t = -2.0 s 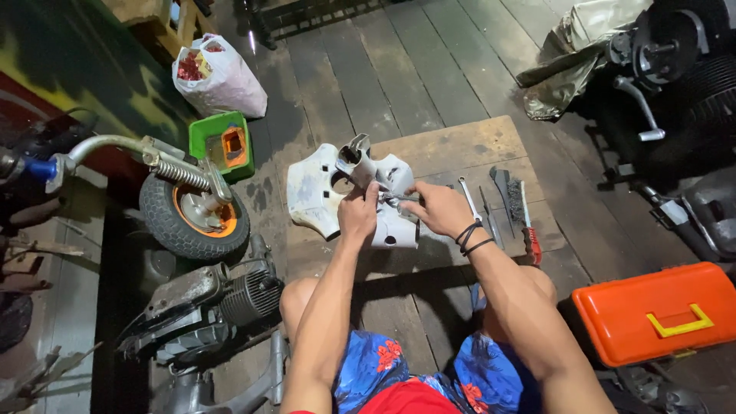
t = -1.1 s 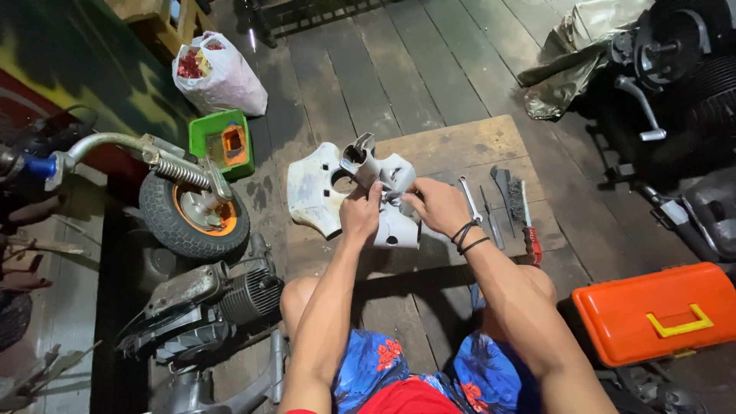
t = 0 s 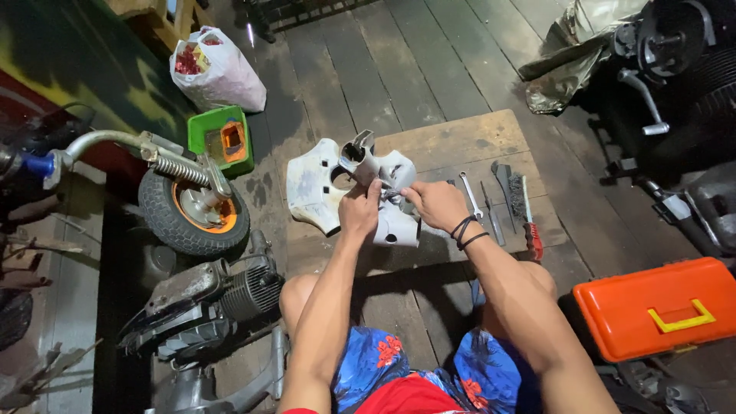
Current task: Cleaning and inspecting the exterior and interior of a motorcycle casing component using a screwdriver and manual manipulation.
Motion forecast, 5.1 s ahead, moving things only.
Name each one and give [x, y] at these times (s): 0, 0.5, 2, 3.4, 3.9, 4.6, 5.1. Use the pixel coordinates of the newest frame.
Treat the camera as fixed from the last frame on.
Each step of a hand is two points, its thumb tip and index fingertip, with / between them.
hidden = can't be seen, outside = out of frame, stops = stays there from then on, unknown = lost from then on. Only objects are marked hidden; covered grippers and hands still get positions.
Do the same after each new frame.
small dark screwdriver: [401, 192] [400, 193] [400, 194] [431, 177] [463, 153] [427, 180] [426, 181]
left hand: [378, 183]/[372, 191] [382, 183]/[376, 191] [377, 182]/[372, 193] [378, 180]/[374, 192] [386, 184]/[378, 198] [402, 188]/[389, 195] [402, 187]/[387, 197]
right hand: [407, 189]/[415, 200] [405, 191]/[416, 201] [407, 189]/[417, 202] [428, 182]/[440, 186] [447, 161]/[454, 158] [414, 182]/[412, 172] [408, 186]/[420, 175]

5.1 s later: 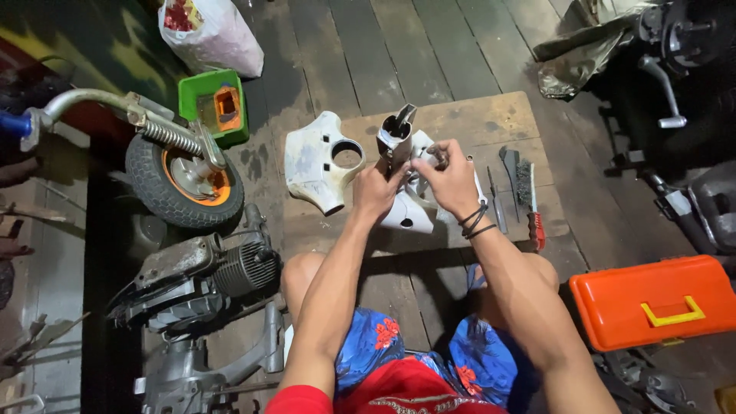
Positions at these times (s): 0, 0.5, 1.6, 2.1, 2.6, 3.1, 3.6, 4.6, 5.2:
small dark screwdriver: [435, 160] [437, 155] [427, 164] [425, 162] [427, 161] [429, 158] [433, 158] [427, 163] [419, 167]
left hand: [409, 165]/[392, 175] [406, 162]/[392, 174] [404, 172]/[392, 174] [397, 169]/[387, 174] [390, 167]/[387, 173] [357, 147]/[374, 149] [378, 175]/[368, 180] [382, 165]/[379, 150] [399, 192]/[374, 139]
right hand: [416, 165]/[429, 153] [421, 160]/[430, 152] [412, 161]/[414, 137] [413, 163]/[410, 143] [411, 161]/[415, 141] [414, 160]/[419, 139] [419, 160]/[422, 142] [414, 164]/[414, 142] [407, 170]/[405, 145]

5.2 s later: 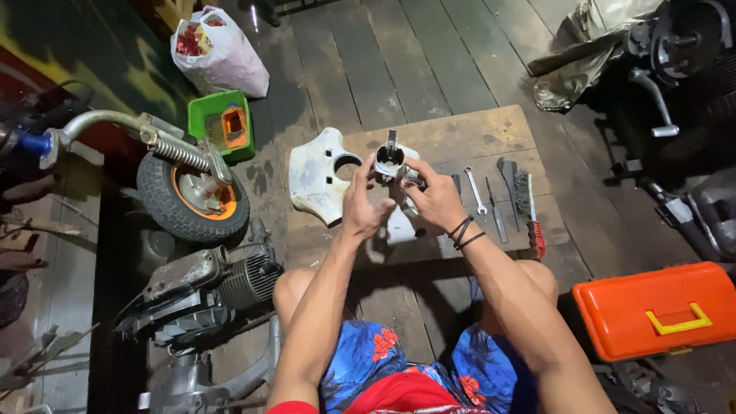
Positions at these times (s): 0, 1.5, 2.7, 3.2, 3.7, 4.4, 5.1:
left hand: [397, 206]/[373, 155] [393, 195]/[373, 157] stops
right hand: [405, 184]/[402, 161] [398, 193]/[394, 165] stops

